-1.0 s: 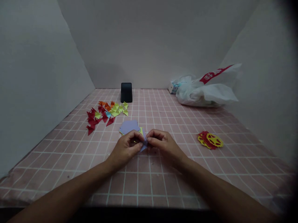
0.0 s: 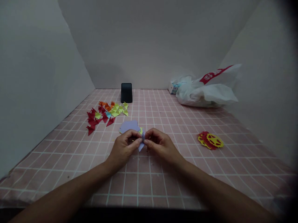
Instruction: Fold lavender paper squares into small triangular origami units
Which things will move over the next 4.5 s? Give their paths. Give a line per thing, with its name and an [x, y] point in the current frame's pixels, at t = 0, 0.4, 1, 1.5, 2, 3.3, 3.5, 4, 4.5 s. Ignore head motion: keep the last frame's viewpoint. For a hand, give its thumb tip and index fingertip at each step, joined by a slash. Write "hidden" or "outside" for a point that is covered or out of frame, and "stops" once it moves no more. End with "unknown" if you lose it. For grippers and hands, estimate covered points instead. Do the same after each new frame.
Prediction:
folded lavender origami unit: [142, 142] [143, 143] [144, 138] [135, 133] [100, 114] [102, 122] stops
lavender paper square: [130, 126] [130, 126] [130, 126] [130, 126] [130, 126] [130, 126] [131, 129] [136, 136] [137, 137]
stack of lavender and yellow paper squares: [138, 131] [138, 131] [138, 131] [138, 131] [138, 131] [138, 131] [136, 138] stops
left hand: [143, 139]/[142, 139] [142, 139]/[142, 139] [143, 142]/[144, 139] [136, 132]/[136, 130] [100, 114]/[99, 114] [118, 124]/[119, 122] [131, 132]/[132, 123] [137, 145]/[141, 127] [135, 148]/[140, 134]
right hand: [144, 141]/[145, 140] [145, 140]/[146, 142] [146, 138]/[147, 141] [148, 135]/[147, 137] [149, 132]/[150, 136] [148, 131]/[149, 135] [150, 130]/[151, 134] [150, 131]/[150, 135] [147, 144]/[142, 139]

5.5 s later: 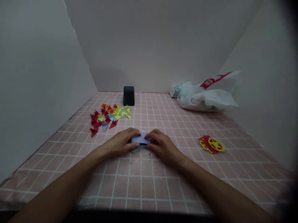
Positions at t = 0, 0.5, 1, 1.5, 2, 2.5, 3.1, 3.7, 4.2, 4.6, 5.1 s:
lavender paper square: [140, 139] [140, 140] [139, 145] [138, 149] [144, 173] [142, 186] [145, 182] [147, 191] outside hidden [151, 184]
stack of lavender and yellow paper squares: [139, 145] [140, 143] [140, 146] [138, 148] [144, 167] [142, 173] [142, 171] [144, 169] [142, 166] stops
left hand: [138, 145]/[142, 137] [139, 149]/[143, 138] [138, 149]/[142, 138] [138, 149]/[141, 137] [141, 169]/[146, 156] [133, 176]/[137, 156] [128, 172]/[131, 160] [131, 174]/[140, 161] [120, 192]/[124, 164] outside/[132, 215] [145, 156]/[141, 157]
right hand: [148, 145]/[144, 141] [148, 140]/[147, 145] [148, 148]/[141, 143] [143, 150]/[139, 138] [148, 166]/[145, 154] [156, 171]/[149, 168] [155, 166]/[150, 165] [155, 162]/[150, 165] [169, 185]/[166, 186] outside [152, 149]/[157, 154]

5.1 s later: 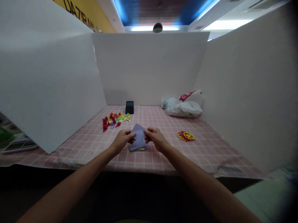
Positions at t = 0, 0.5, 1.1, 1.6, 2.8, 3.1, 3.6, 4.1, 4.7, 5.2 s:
lavender paper square: [138, 134] [142, 133] [141, 136] [137, 130] [124, 208] [125, 206] [123, 213] outside stops
left hand: [138, 133]/[136, 136] [139, 133]/[134, 138] [136, 140]/[131, 146] [134, 132]/[130, 138] [122, 204]/[123, 196] [121, 203]/[122, 198] [120, 209]/[122, 204] outside/[122, 222] outside outside
right hand: [142, 130]/[146, 135] [146, 128]/[149, 134] [148, 127]/[148, 125] [144, 132]/[142, 120] [123, 217]/[122, 209] [126, 213]/[123, 205] [124, 218]/[122, 211] outside outside outside

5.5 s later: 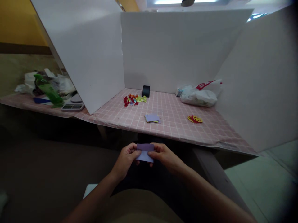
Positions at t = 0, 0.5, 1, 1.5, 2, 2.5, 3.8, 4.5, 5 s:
lavender paper square: [145, 152] [147, 152] [149, 155] [149, 158] [150, 139] [154, 114] [154, 110] [153, 125] [152, 128]
left hand: [143, 151]/[141, 151] [144, 151]/[145, 149] [142, 152]/[143, 152] [140, 153]/[142, 154] [147, 138]/[146, 141] [151, 113]/[148, 118] [153, 112]/[149, 117] [153, 128]/[152, 131] [152, 130]/[150, 135]
right hand: [146, 154]/[144, 153] [149, 153]/[147, 149] [154, 155]/[150, 154] [156, 158]/[152, 157] [158, 142]/[153, 139] [157, 114]/[158, 119] [157, 109]/[158, 108] [153, 125]/[154, 129] [153, 128]/[154, 131]

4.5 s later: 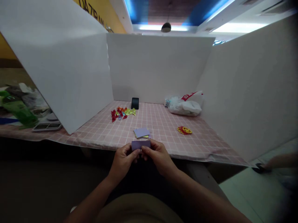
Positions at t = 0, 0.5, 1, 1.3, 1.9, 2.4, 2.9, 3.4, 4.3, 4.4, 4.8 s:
lavender paper square: [141, 146] [140, 150] [139, 148] [139, 149] [137, 151] [137, 152] [137, 152] [135, 155] [140, 157] [141, 156] [142, 150]
left hand: [141, 150]/[140, 152] [139, 153]/[137, 158] [137, 152]/[136, 156] [136, 152]/[136, 157] [134, 152]/[133, 159] [133, 154]/[133, 161] [134, 153]/[133, 162] [136, 154]/[134, 151] [139, 154]/[138, 158] [142, 154]/[141, 158] [142, 147]/[140, 154]
right hand: [141, 146]/[142, 151] [140, 151]/[142, 153] [144, 148]/[148, 152] [145, 149]/[148, 155] [145, 151]/[148, 157] [144, 151]/[148, 157] [144, 151]/[148, 158] [142, 154]/[147, 159] [140, 153]/[145, 159] [140, 152]/[145, 158] [148, 141]/[147, 147]

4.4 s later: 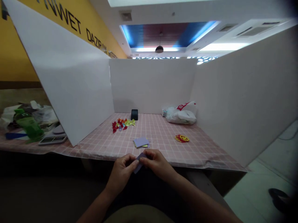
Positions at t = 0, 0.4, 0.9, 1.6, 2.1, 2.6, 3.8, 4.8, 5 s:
lavender paper square: [140, 162] [140, 156] [147, 158] [145, 162] [141, 160] [140, 163] stops
left hand: [140, 160]/[140, 164] [140, 154]/[139, 160] [149, 160]/[146, 168] [142, 155]/[140, 162] [137, 155]/[136, 163] [138, 157]/[139, 163] stops
right hand: [139, 159]/[144, 164] [146, 148]/[145, 154] [149, 151]/[151, 159] [145, 158]/[149, 162] [145, 156]/[145, 160] [143, 158]/[144, 161] [143, 158]/[145, 162] [142, 160]/[143, 163] [141, 162]/[144, 166]

